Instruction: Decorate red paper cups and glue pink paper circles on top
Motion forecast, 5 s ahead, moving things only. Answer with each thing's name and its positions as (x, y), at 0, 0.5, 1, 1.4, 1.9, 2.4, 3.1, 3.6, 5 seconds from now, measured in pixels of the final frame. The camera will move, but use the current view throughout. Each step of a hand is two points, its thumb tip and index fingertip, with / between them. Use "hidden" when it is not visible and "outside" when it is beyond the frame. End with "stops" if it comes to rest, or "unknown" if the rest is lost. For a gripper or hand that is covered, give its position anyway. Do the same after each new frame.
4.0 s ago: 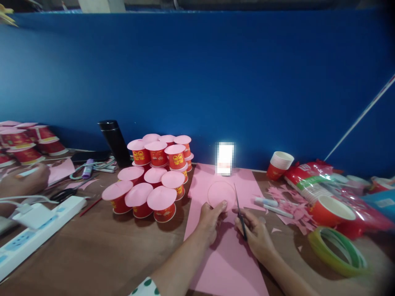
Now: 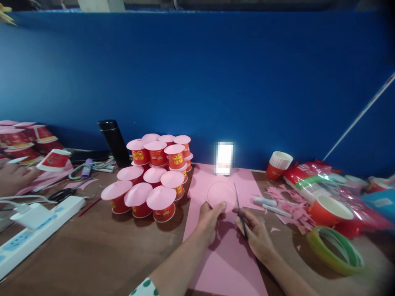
left hand: (226, 201)/(219, 204) (227, 201)/(219, 206) (228, 203)/(220, 209) (230, 207)/(223, 214) (232, 209)/(226, 217) stops

